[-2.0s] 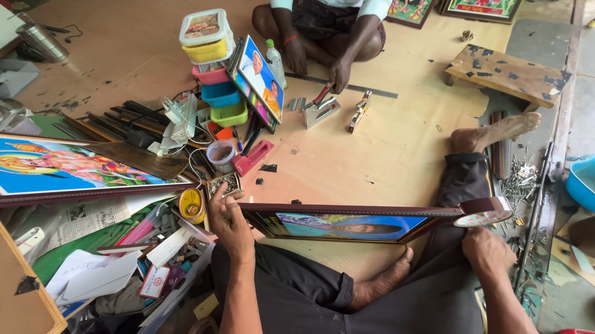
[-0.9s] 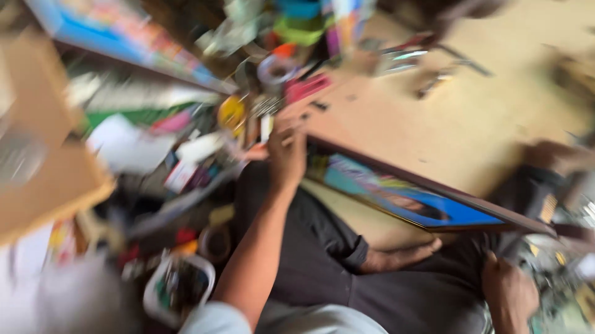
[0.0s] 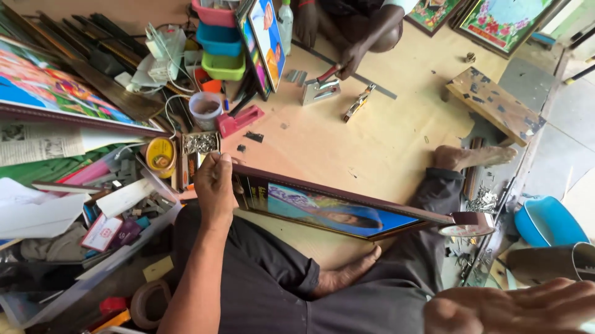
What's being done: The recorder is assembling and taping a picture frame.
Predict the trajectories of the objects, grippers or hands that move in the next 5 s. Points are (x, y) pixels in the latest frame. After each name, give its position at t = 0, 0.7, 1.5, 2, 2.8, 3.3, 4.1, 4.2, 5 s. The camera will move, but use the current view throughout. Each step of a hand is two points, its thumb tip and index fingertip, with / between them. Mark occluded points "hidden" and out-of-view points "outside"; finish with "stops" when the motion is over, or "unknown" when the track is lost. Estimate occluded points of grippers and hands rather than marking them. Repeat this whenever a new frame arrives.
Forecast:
right hand: (465, 299)/(592, 297) (371, 311)/(448, 311) (371, 318)/(345, 330) (305, 312)/(322, 276) (317, 271)/(320, 262) (316, 304)/(297, 276) (333, 275)/(333, 265) stops

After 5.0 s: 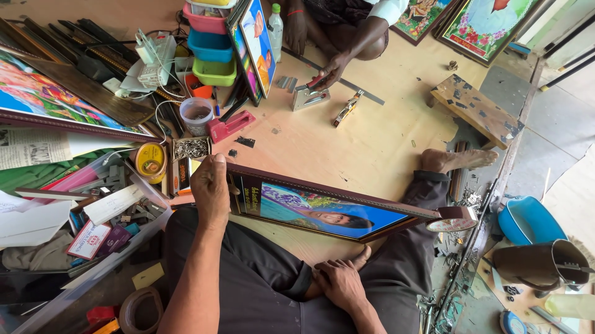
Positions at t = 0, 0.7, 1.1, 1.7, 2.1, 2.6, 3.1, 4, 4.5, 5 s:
left hand: (218, 156)/(229, 168) (218, 156)/(231, 167) (213, 158)/(223, 174) (213, 164)/(224, 176) (208, 162)/(219, 174) (206, 166)/(219, 177) (210, 156)/(219, 167) (213, 158)/(216, 163) stops
right hand: (316, 274)/(317, 268) (314, 274)/(315, 268) (319, 270)/(320, 265) (304, 298)/(306, 282) (308, 293)/(308, 281) (307, 286)/(310, 278) (309, 274)/(313, 273) stops

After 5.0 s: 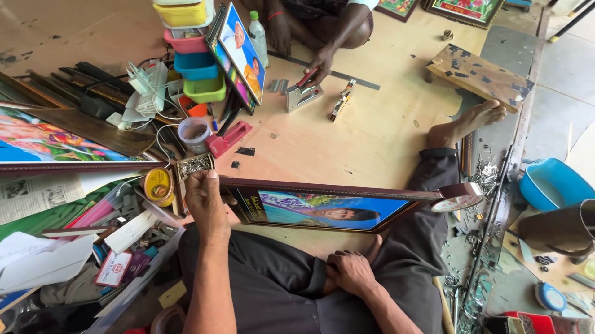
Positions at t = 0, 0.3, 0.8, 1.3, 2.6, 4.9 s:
maroon framed portrait with blue background: (322, 207) (321, 207) (324, 208) (321, 216) (305, 209) (320, 209)
left hand: (212, 173)/(215, 176) (211, 173)/(214, 176) (210, 178)/(213, 182) (214, 175)/(215, 171) (195, 197)/(201, 196) (201, 175)/(220, 179)
right hand: (328, 269)/(332, 266) (327, 269)/(331, 266) (328, 269)/(333, 265) (370, 291)/(338, 282) (339, 274)/(348, 282) unknown

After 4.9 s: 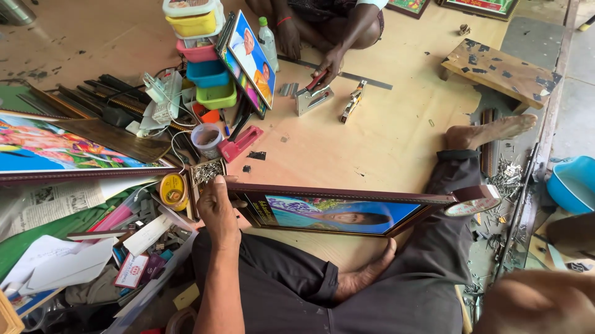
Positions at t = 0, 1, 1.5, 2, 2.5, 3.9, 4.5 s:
maroon framed portrait with blue background: (333, 211) (329, 211) (330, 211) (328, 213) (329, 213) (331, 205) (343, 177)
roll of maroon tape: (472, 200) (472, 200) (472, 200) (472, 200) (472, 200) (460, 186) (480, 118)
left hand: (217, 178)/(235, 181) (216, 177)/(229, 186) (217, 177)/(229, 186) (217, 179)/(228, 185) (218, 179)/(229, 183) (310, 180)/(302, 178) (343, 163)/(318, 153)

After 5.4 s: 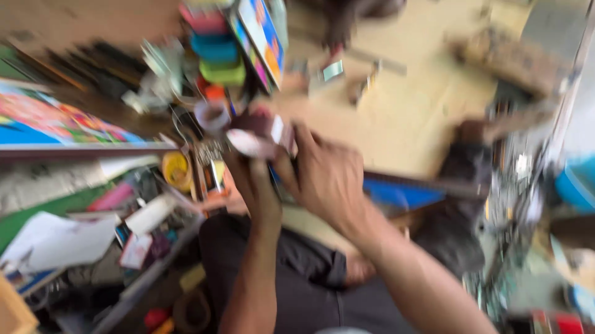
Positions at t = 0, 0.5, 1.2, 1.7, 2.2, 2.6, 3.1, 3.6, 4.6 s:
maroon framed portrait with blue background: (367, 193) (356, 186) (343, 185) (326, 188) (352, 190) (345, 193) (334, 197) (320, 199) (337, 200)
roll of maroon tape: (259, 135) (254, 124) (256, 125) (255, 139) (259, 140) (261, 143) (300, 156) (367, 179) hidden
left hand: (257, 157)/(245, 141) (268, 142)/(248, 128) (263, 142)/(235, 128) (263, 149)/(249, 144) (266, 152)/(252, 145) (268, 154)/(253, 150) (263, 161)/(255, 149) (234, 167)/(256, 150) (258, 161)/(280, 149)
right hand: (276, 153)/(295, 126) (467, 176)/(493, 137) (318, 211)/(339, 165) (385, 255)/(344, 214) outside (351, 159)/(406, 85) (303, 153)/(286, 123) (350, 180)/(329, 163) (353, 209)/(310, 183)

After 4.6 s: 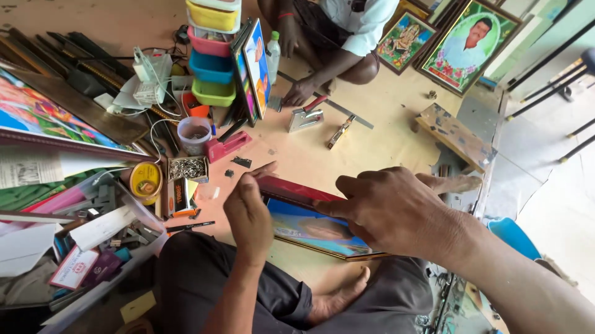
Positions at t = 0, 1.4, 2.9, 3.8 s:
maroon framed portrait with blue background: (321, 225) (320, 222) (347, 223) (312, 206)
roll of maroon tape: hidden hidden (486, 245) (452, 219)
left hand: (249, 178)/(270, 169) (305, 210)/(304, 183) (300, 207)/(299, 182) (436, 247)/(440, 209)
right hand: (345, 233)/(305, 205) (345, 219)/(321, 205) (454, 244)/(453, 233) (436, 224)/(463, 194)

